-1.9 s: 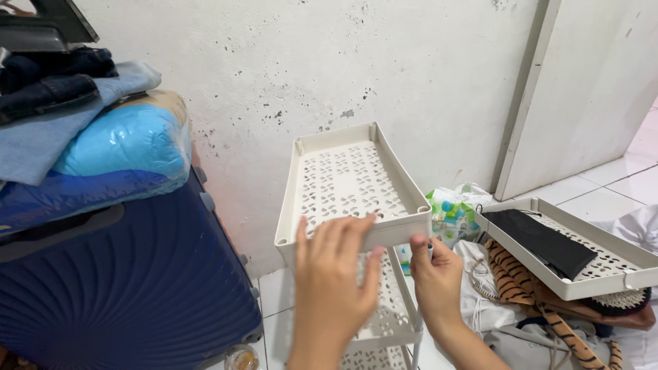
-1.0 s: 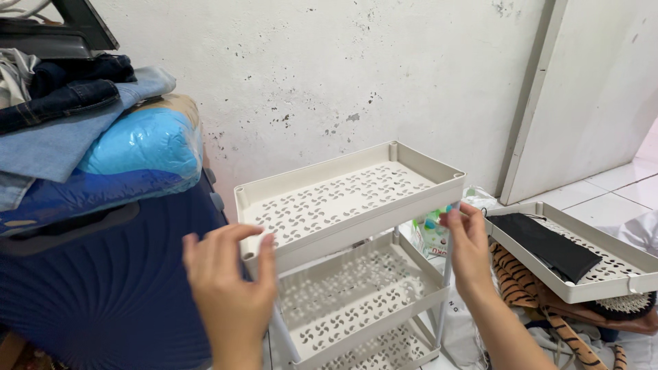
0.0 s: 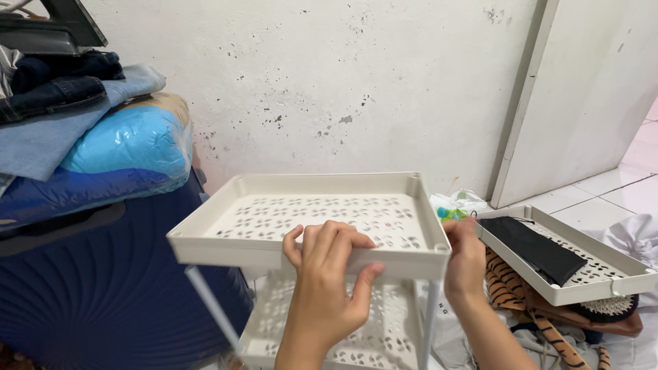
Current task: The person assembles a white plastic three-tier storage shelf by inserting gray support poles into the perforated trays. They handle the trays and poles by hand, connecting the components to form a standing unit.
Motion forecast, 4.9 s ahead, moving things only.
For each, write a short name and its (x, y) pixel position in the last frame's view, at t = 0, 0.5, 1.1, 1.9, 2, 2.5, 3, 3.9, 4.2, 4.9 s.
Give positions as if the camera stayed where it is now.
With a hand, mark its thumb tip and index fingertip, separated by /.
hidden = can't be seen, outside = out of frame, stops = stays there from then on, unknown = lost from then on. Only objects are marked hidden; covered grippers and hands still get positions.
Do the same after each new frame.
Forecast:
white perforated plastic tray: (314, 221) (318, 226) (385, 171) (474, 140) (512, 165) (545, 223) (545, 249) (545, 239) stops
white two-tier wheeled shelf base: (334, 329) (338, 328) (325, 298) (325, 298) (325, 298) (325, 298) (325, 298) (325, 298) (325, 298) (337, 286)
gray support pole: (430, 324) (364, 347) (379, 352) (379, 352) (379, 352) (379, 352) (379, 352) (379, 352) (379, 352) (396, 290)
gray support pole: hidden (422, 286) (427, 260) (427, 260) (427, 260) (427, 260) (427, 260) (427, 260) (421, 248) (362, 188)
gray support pole: hidden hidden (293, 207) (293, 207) (293, 207) (293, 207) (293, 207) (293, 207) (293, 207) (298, 192)
gray support pole: (213, 308) (225, 256) (231, 249) (231, 249) (231, 249) (231, 249) (231, 249) (231, 249) (231, 249) (281, 300)
left hand: (375, 270)/(365, 253) (349, 273)/(336, 255) (391, 269)/(395, 253) (452, 287)/(433, 281) (449, 286)/(432, 289) (427, 270)/(417, 273) (425, 267)/(416, 270) (427, 256)/(415, 265) (416, 262)/(403, 268) (368, 307)/(362, 285)
right hand: (473, 218)/(432, 234) (437, 232)/(425, 232) (417, 247)/(434, 209) (519, 209)/(531, 200) (522, 215)/(544, 209) (616, 258)/(617, 252) (633, 273)/(633, 271) (510, 227)/(501, 221) (421, 270)/(409, 255) (395, 313)/(388, 310)

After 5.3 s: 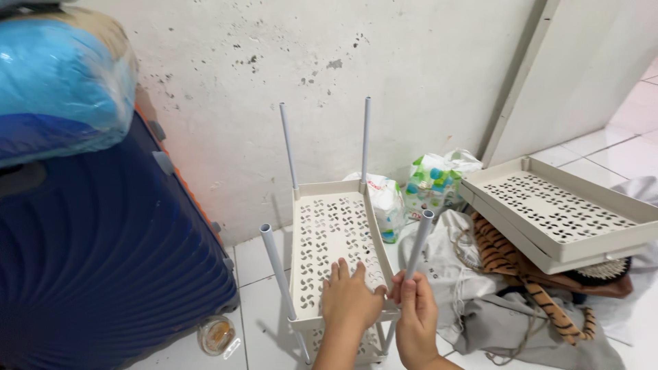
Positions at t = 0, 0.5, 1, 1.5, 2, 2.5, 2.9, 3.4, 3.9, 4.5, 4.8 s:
white two-tier wheeled shelf base: (335, 252) (335, 252) (335, 252) (335, 252) (335, 252) (342, 257) (350, 260) (327, 258) (309, 257) (315, 254) (315, 254)
gray support pole: (415, 257) (404, 254) (410, 250) (413, 211) (546, 192) hidden hidden hidden hidden hidden hidden
gray support pole: (366, 142) (366, 142) (366, 142) (366, 142) (366, 142) (390, 147) (446, 176) (432, 216) (391, 254) (403, 256) (406, 260)
gray support pole: (289, 146) (289, 146) (289, 146) (289, 146) (289, 146) (307, 145) (368, 145) (389, 155) (398, 176) (407, 178) (407, 178)
gray support pole: (280, 271) (280, 271) (280, 271) (280, 271) (280, 271) (274, 269) (252, 230) (228, 185) (243, 162) (250, 161) (250, 161)
left hand: (384, 289)/(357, 264) (377, 290)/(354, 263) (375, 291)/(353, 262) (373, 295)/(354, 264) (376, 305)/(359, 273) (404, 308)/(376, 266) (354, 325)/(369, 296) (295, 292)/(306, 294) (370, 278)/(366, 264) (383, 290)/(373, 274) (384, 292)/(374, 273)
right hand: (409, 282)/(395, 282) (412, 269)/(398, 289) (409, 267)/(391, 273) (421, 234)/(418, 220) (564, 215)/(555, 201) (534, 222)/(533, 220) (476, 227)/(474, 203) (426, 250)/(419, 243) (382, 288)/(376, 284) (400, 281)/(385, 286) (402, 289)/(387, 273)

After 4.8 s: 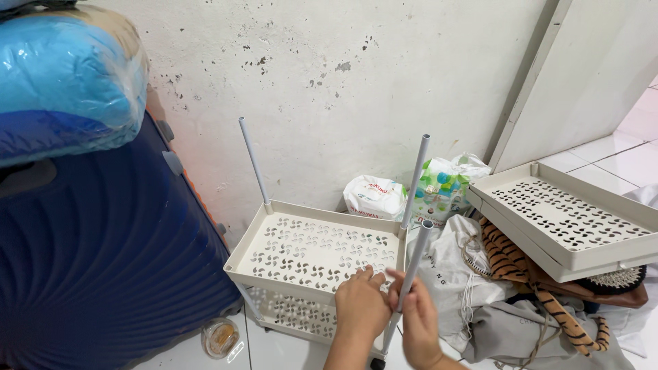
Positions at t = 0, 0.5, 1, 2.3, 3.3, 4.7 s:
white two-tier wheeled shelf base: (319, 257) (319, 257) (319, 257) (337, 271) (351, 274) (339, 250)
gray support pole: (413, 265) (416, 264) (420, 261) (536, 211) hidden hidden
gray support pole: (414, 182) (414, 182) (414, 182) (453, 228) (441, 288) (389, 288)
gray support pole: (255, 162) (255, 162) (255, 162) (307, 151) (377, 145) (394, 145)
left hand: (390, 297)/(380, 277) (387, 297)/(381, 281) (389, 286)/(383, 275) (385, 344)/(396, 320) (406, 334)/(398, 317) (383, 310)/(387, 288)
right hand: (409, 295)/(394, 278) (393, 277)/(397, 292) (397, 288)/(401, 284) (562, 225)/(558, 215) (421, 329)/(411, 321) (383, 314)/(377, 296)

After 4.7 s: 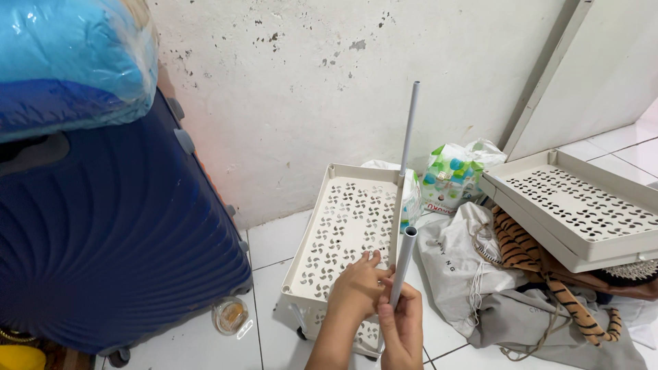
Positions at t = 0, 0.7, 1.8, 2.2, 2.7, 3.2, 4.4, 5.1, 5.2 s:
white two-tier wheeled shelf base: (347, 236) (350, 239) (357, 244) (354, 247) (354, 250) (340, 249) (343, 235) stops
gray support pole: (400, 277) (400, 272) (477, 184) (567, 179) (533, 201) (524, 199) stops
gray support pole: (409, 128) (415, 134) (463, 159) (475, 182) (481, 195) (461, 221) (431, 240) stops
left hand: (390, 297)/(395, 275) (396, 294)/(398, 277) (364, 303)/(368, 283) (333, 299)/(344, 279) (339, 291)/(353, 275) (307, 285)/(320, 270) (393, 266)/(392, 271) stops
right hand: (391, 301)/(386, 284) (393, 308)/(382, 295) (465, 231)/(464, 210) (578, 220)/(578, 190) (554, 222)/(547, 216) (428, 264)/(423, 258) (406, 280)/(407, 267) (415, 271)/(400, 251) (409, 276)/(404, 255)

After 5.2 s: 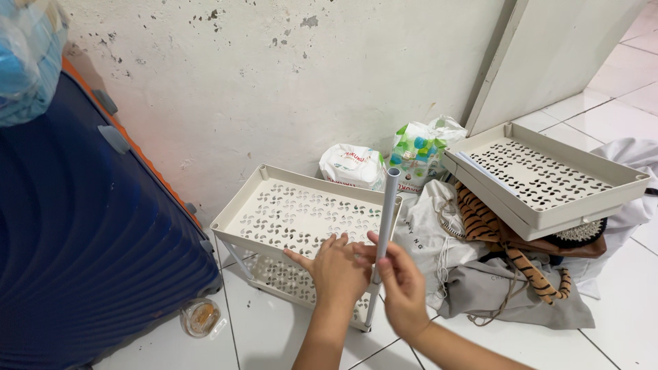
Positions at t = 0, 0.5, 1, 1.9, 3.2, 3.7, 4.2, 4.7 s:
white two-tier wheeled shelf base: (306, 226) (306, 226) (306, 226) (300, 248) (318, 283) (314, 282) (344, 251) (323, 256)
gray support pole: (386, 225) (424, 147) (511, 156) (499, 169) stops
left hand: (362, 255)/(361, 255) (360, 247)/(358, 250) (366, 259)/(363, 252) (318, 267)/(314, 253) (335, 233)/(325, 237) (334, 229)/(323, 241) (314, 270)/(302, 259) (322, 225)/(310, 238)
right hand: (376, 262)/(371, 240) (408, 223)/(392, 207) (527, 178)/(524, 168) (383, 263)/(372, 260) (347, 245)/(348, 255) (342, 242)/(343, 250) (399, 203)/(394, 222) (325, 272)/(318, 280)

